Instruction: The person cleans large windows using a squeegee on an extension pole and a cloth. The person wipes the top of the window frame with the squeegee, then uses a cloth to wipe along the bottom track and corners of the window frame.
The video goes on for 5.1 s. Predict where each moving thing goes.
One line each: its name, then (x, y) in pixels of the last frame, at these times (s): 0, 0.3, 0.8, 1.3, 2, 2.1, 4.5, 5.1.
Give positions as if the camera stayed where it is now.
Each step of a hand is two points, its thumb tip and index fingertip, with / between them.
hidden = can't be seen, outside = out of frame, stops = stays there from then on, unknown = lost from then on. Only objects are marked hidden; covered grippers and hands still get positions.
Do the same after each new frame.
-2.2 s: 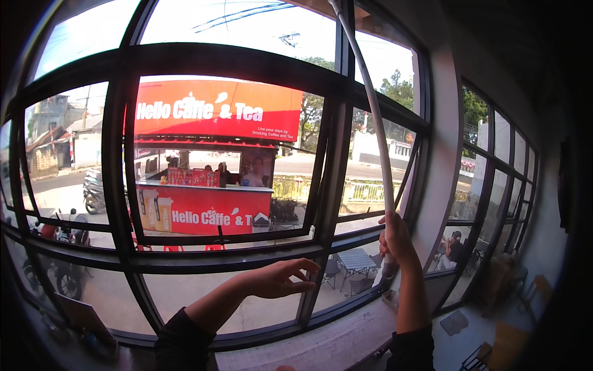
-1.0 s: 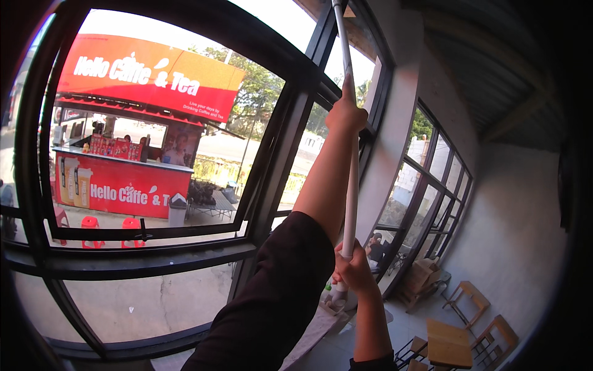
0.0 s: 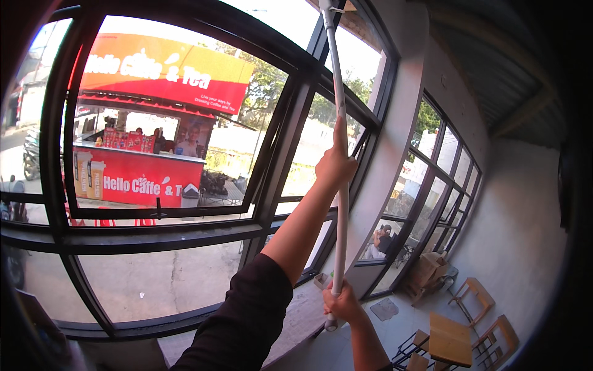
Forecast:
squeegee on white extension pole: (342, 158) (351, 148) (361, 149) (351, 160) (387, 185) (388, 187) (453, 200) (354, 111)
left hand: (348, 163)/(337, 119) (361, 119)/(333, 97) (361, 104)/(349, 81) (353, 120)/(349, 111) (399, 174)/(383, 173) (400, 177)/(384, 175) (465, 217)/(453, 208) (335, 76)/(358, 61)
right hand: (324, 291)/(331, 285) (331, 294)/(337, 283) (342, 300)/(348, 293) (330, 317)/(337, 311) (388, 360)/(394, 345) (389, 360)/(395, 346) unknown

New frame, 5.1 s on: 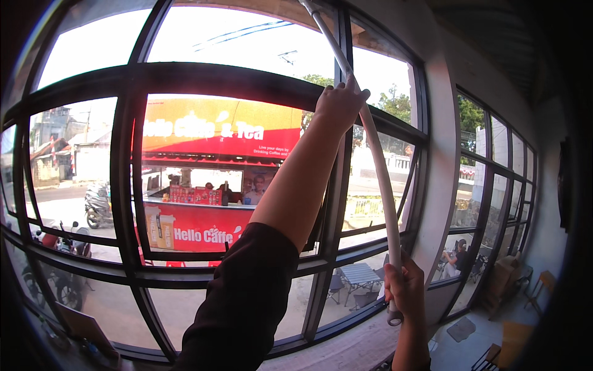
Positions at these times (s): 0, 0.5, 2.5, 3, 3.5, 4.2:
squeegee on white extension pole: (372, 139) (350, 140) (440, 199) (464, 198) (425, 207) (296, 143)
left hand: (353, 112)/(367, 91) (336, 106)/(338, 83) (417, 156)/(411, 151) (444, 186)/(447, 176) (415, 190)/(413, 186) (287, 83)/(271, 53)
right hand: (386, 268)/(390, 251) (361, 247)/(365, 235) unknown

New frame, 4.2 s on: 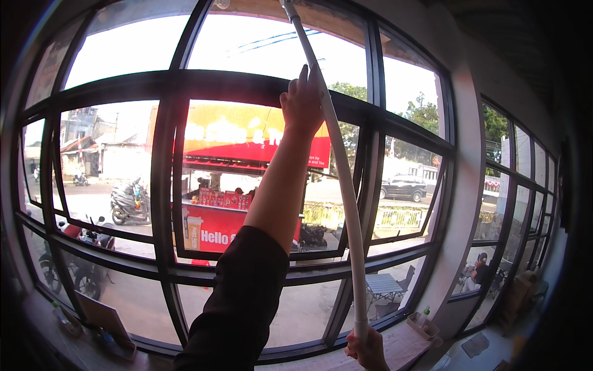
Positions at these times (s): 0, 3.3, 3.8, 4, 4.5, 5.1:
squeegee on white extension pole: (339, 153) (405, 154) (421, 139) (486, 127) (384, 132) (284, 135)
left hand: (328, 96)/(314, 68) (479, 242)/(470, 208) (495, 219)/(493, 189) (476, 128)/(464, 89) (306, 25)/(277, 9) (271, 62)/(259, 44)

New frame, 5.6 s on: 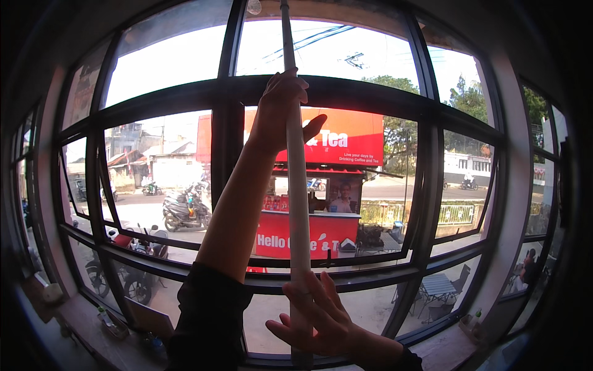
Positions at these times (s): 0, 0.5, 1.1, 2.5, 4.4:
squeegee on white extension pole: (296, 158) (260, 151) (134, 134) (149, 191) (45, 200)
left hand: (318, 113)/(305, 100) (283, 82)/(274, 77) (162, 82)/(175, 95) unknown
right hand: (279, 324)/(264, 322) (269, 364)/(263, 358) (331, 255)/(330, 234) (149, 185)/(149, 155) (51, 268)/(40, 243)

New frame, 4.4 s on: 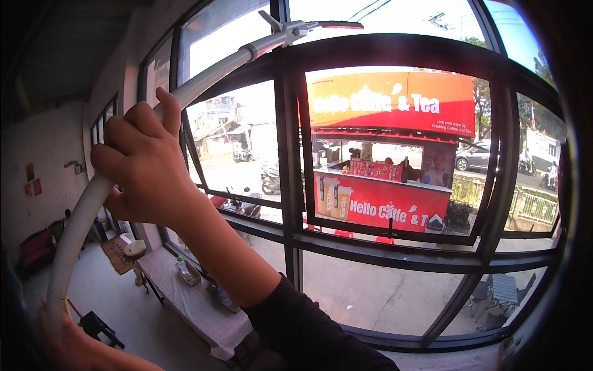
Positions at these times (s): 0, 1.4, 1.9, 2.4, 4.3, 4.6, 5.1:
squeegee on white extension pole: (116, 158) (128, 167) (300, 26) (101, 142) (237, 315) (262, 328) (284, 329)
right hand: (112, 184)/(106, 169) (154, 172)/(156, 147) (159, 36)/outside (154, 85)/(124, 82) (276, 337)/(270, 325) (263, 334)/(259, 307) (274, 329)/(280, 319)

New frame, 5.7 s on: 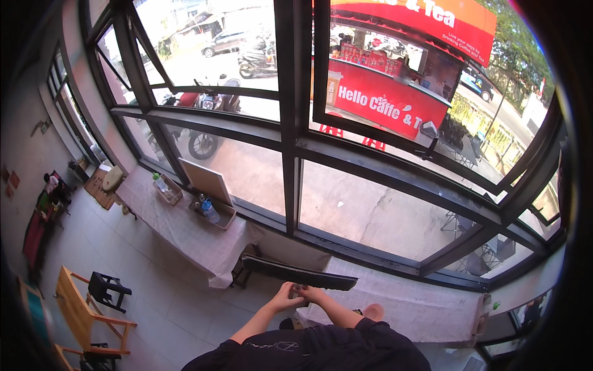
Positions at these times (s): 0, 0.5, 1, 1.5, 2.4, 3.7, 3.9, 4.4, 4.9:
squeegee on white extension pole: (296, 286) (301, 298) (274, 260) (257, 222) (257, 219) (256, 224) stops
left hand: (303, 302)/(298, 286) (307, 295)/(307, 292) (275, 240)/(265, 237) (258, 211)/(249, 210) (268, 207)/(255, 203) (341, 313)/(343, 305) (340, 323)/(340, 315) (348, 322)/(352, 311) (350, 319)/(353, 310)
right hand: (291, 295)/(295, 288) (307, 304)/(311, 298) (352, 343)/(356, 342) (347, 313)/(351, 310) (353, 330)/(355, 327) (360, 334)/(360, 333) (356, 336)/(362, 334) (359, 331)/(362, 332) (366, 328)/(371, 328)

